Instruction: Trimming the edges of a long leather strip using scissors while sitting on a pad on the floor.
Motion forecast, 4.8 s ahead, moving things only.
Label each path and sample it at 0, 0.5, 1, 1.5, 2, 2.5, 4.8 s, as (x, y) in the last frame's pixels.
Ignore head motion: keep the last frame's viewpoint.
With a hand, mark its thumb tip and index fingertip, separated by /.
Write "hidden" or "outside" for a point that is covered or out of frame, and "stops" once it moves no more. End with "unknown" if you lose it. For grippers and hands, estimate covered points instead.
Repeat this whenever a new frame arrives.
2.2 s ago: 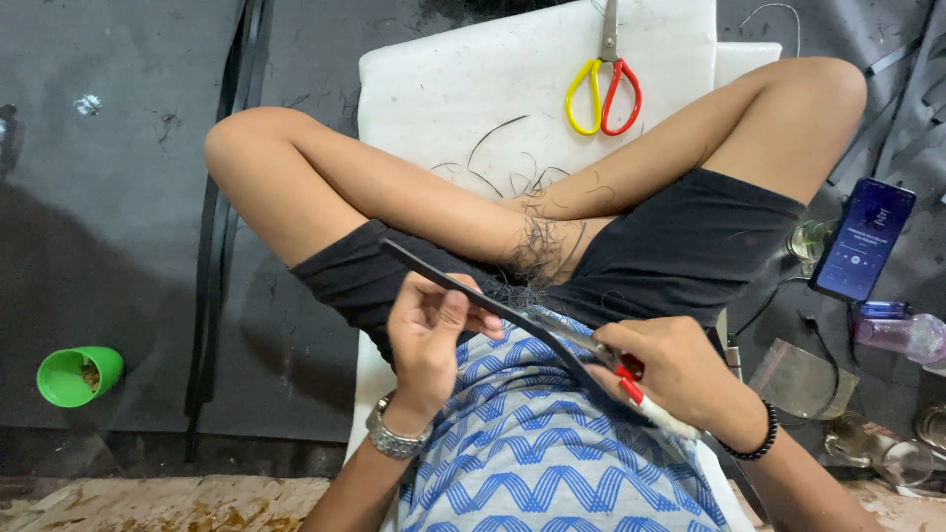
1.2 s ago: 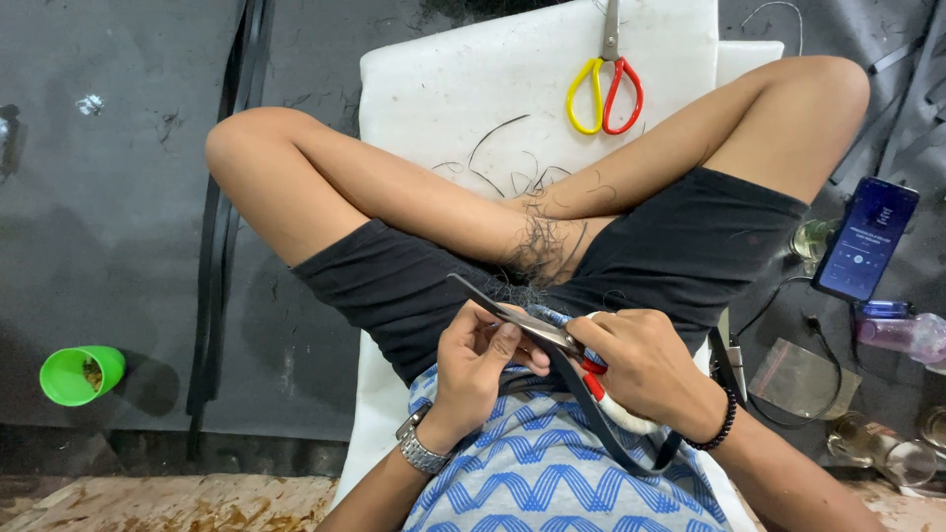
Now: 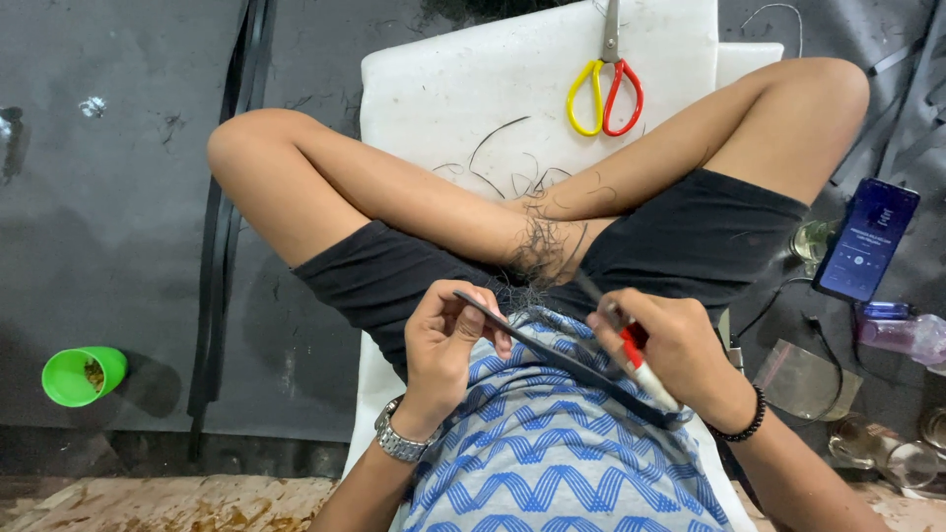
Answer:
scissors with red and white-wrapped handles: (625, 340) (584, 364) (585, 361) (591, 357) (602, 378) (607, 349) hidden
long black leather strip: (576, 369) (570, 382) (574, 387) (589, 412) (547, 345) (552, 311) hidden
left hand: (475, 301)/(485, 305) (495, 306)/(502, 311) (511, 317)/(518, 319) (528, 330)/(534, 333) (464, 283)/(470, 276) (540, 280)/(543, 300) (260, 265)/(255, 243)
right hand: (595, 329)/(601, 317) (571, 364)/(570, 345) (577, 355)/(569, 341) (578, 357)/(575, 344) (568, 375)/(568, 363) (569, 347)/(574, 350) unknown

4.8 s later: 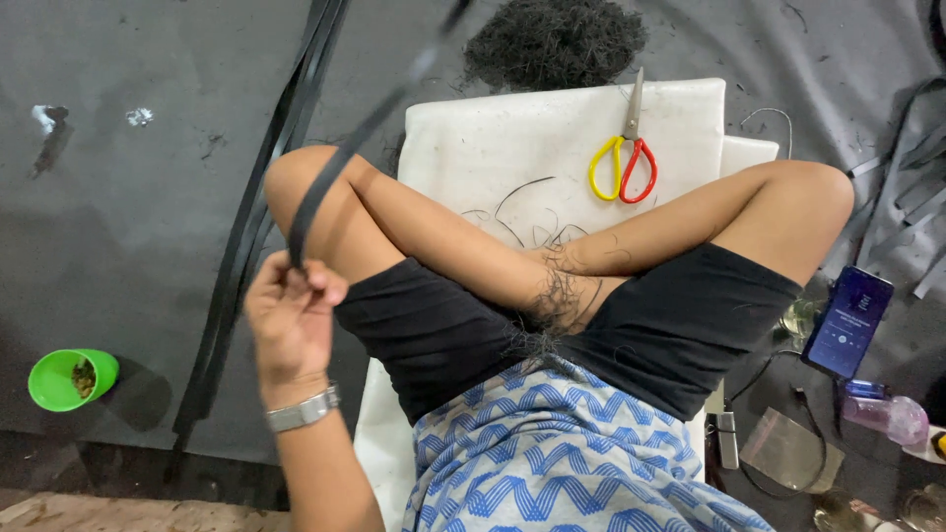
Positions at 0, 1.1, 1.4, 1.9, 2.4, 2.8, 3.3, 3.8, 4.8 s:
scissors with red and white-wrapped handles: hidden (700, 292) (653, 367) (609, 410) (606, 416) (604, 417) (607, 415) (608, 413) (618, 426)
long black leather strip: (355, 140) (450, 168) (480, 177) (512, 196) (509, 209) (509, 210) (515, 210) (521, 212) (509, 213)

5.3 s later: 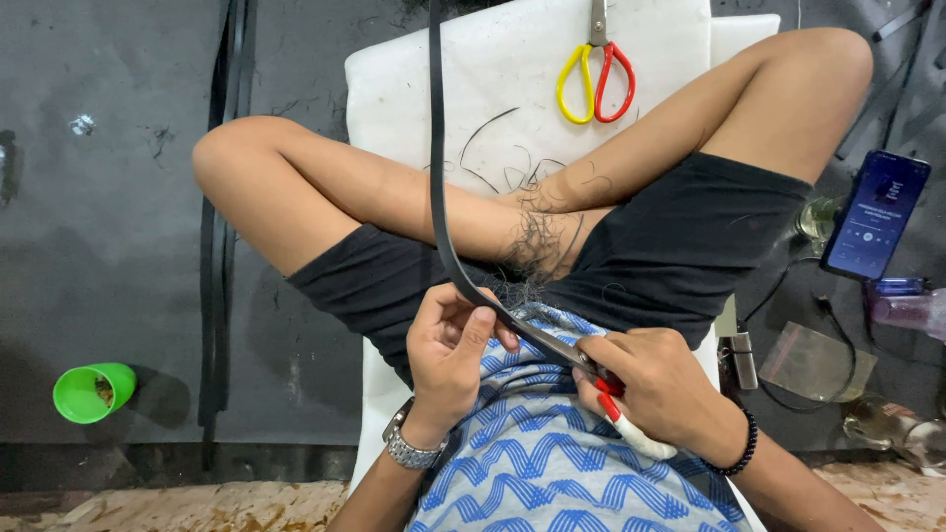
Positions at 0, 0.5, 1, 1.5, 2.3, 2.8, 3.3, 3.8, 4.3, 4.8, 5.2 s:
scissors with red and white-wrapped handles: (596, 377) (595, 375) (588, 370) (598, 367) (589, 366) (609, 355) (622, 366) (595, 378) (591, 369) (605, 360) (630, 367)
long black leather strip: (438, 177) (438, 177) (450, 181) (462, 185) (463, 192) (473, 196) (435, 209) (442, 220) (454, 223) (464, 226) (437, 233)
left hand: (489, 310)/(490, 300) (487, 312)/(488, 305) (505, 319)/(505, 310) (520, 327)/(516, 317) (526, 328)/(525, 323) (538, 333)/(533, 326) (485, 315)/(484, 308) (507, 327)/(499, 317) (519, 329)/(514, 318) (520, 319)/(518, 310) (466, 292)/(473, 285)
right hand: (582, 368)/(591, 365) (567, 373)/(574, 354) (560, 371)/(574, 349) (570, 373)/(584, 345) (581, 371)/(580, 354) (574, 354)/(572, 350) (587, 362)/(588, 342) (578, 367)/(591, 363) (573, 360)/(591, 355) (567, 355)/(572, 360) (600, 362)/(600, 355)

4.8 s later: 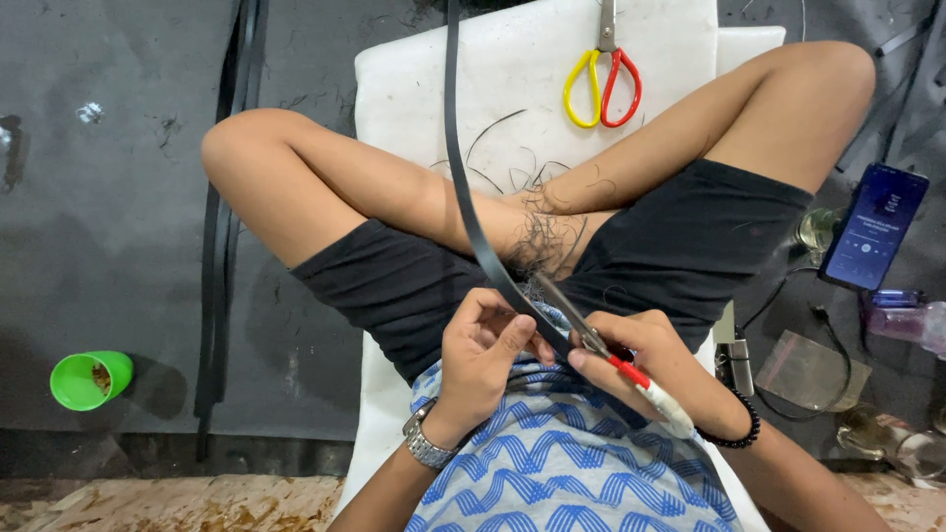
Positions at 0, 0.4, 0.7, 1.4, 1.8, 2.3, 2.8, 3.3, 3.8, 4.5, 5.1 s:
scissors with red and white-wrapped handles: (608, 358) (631, 366) (596, 365) (590, 360) (602, 361) (635, 348) (593, 372) (591, 368) (599, 367) (591, 370) (588, 365)
long black leather strip: (471, 222) (444, 228) (465, 235) (473, 244) (483, 246) (455, 250) (472, 257) (488, 265) (501, 267) (462, 269) (473, 271)
left hand: (524, 316)/(521, 307) (471, 287)/(478, 281) (498, 304)/(501, 297) (513, 316)/(520, 311) (520, 312)/(527, 305) (474, 285)/(485, 283) (506, 312)/(509, 307) (520, 323)/(523, 315) (510, 309)/(513, 302) (496, 307)/(496, 301) (511, 318)/(512, 312)
right hand: (570, 351)/(575, 356) (601, 360)/(601, 354) (580, 371)/(582, 351) (575, 358)/(581, 347) (564, 360)/(565, 349) (601, 346)/(610, 341) (576, 369)/(595, 356) (579, 362)/(593, 354) (564, 362)/(575, 359) (577, 364)/(589, 354) (577, 357)/(596, 352)

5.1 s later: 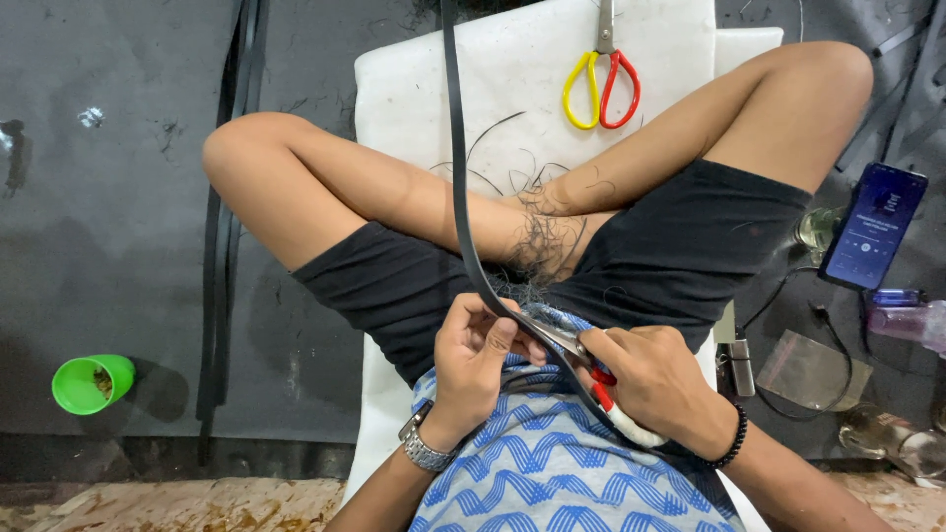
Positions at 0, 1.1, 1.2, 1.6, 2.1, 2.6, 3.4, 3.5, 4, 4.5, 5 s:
scissors with red and white-wrapped handles: (590, 366) (633, 345) (627, 359) (596, 369) (596, 369) (611, 356) (592, 366) (589, 363) (590, 364) (614, 349) (635, 343)
long black leather strip: (475, 273) (461, 277) (463, 280) (475, 285) (475, 285) (500, 297) (498, 298) (495, 298) (502, 302) (527, 309) (498, 314)
left hand: (512, 320)/(513, 314) (472, 285)/(477, 283) (476, 289)/(479, 288) (512, 324)/(504, 318) (515, 327)/(510, 321) (527, 329)/(527, 328) (509, 312)/(514, 308) (507, 312)/(514, 310) (521, 321)/(525, 318) (531, 324)/(533, 320) (476, 293)/(482, 290)
right hand: (578, 359)/(597, 354) (608, 346)/(606, 331) (602, 360)/(605, 333) (578, 361)/(596, 359) (584, 361)/(598, 358) (582, 358)/(584, 351) (578, 365)/(579, 348) (576, 365)/(581, 353) (580, 364)/(583, 360) (580, 343)/(579, 332) (600, 348)/(608, 351)

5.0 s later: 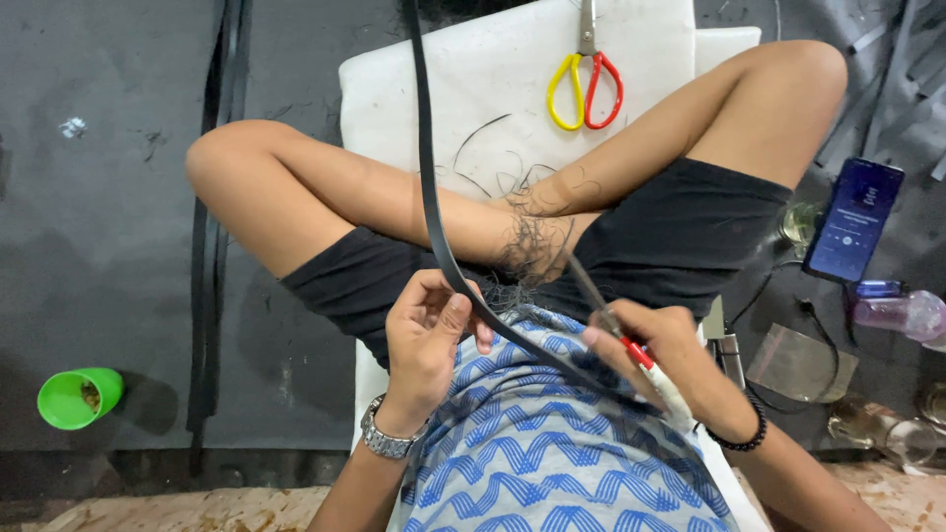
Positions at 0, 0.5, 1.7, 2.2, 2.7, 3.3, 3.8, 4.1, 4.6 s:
scissors with red and white-wrapped handles: (624, 340) (580, 370) (607, 371) (585, 370) (591, 372) (583, 370) (594, 368) (619, 347) (580, 365)
long black leather strip: (488, 315) (490, 311) (500, 325) (500, 312) (499, 318) (505, 319) (531, 332) (524, 342) (537, 346)
left hand: (465, 294)/(471, 290) (504, 325)/(497, 319) (461, 296)/(466, 294) (505, 320)/(499, 314) (505, 324)/(497, 321) (517, 330)/(512, 327) (513, 323)/(517, 323) (442, 277)/(449, 278) (491, 314)/(487, 321)
right hand: (589, 346)/(597, 348) (561, 366)/(572, 350) (569, 368)/(579, 375) (563, 372)/(577, 349) (572, 370)/(583, 351) (567, 364)/(578, 349) (557, 364)/(565, 365) (581, 355)/(596, 369) (561, 361)/(579, 352)

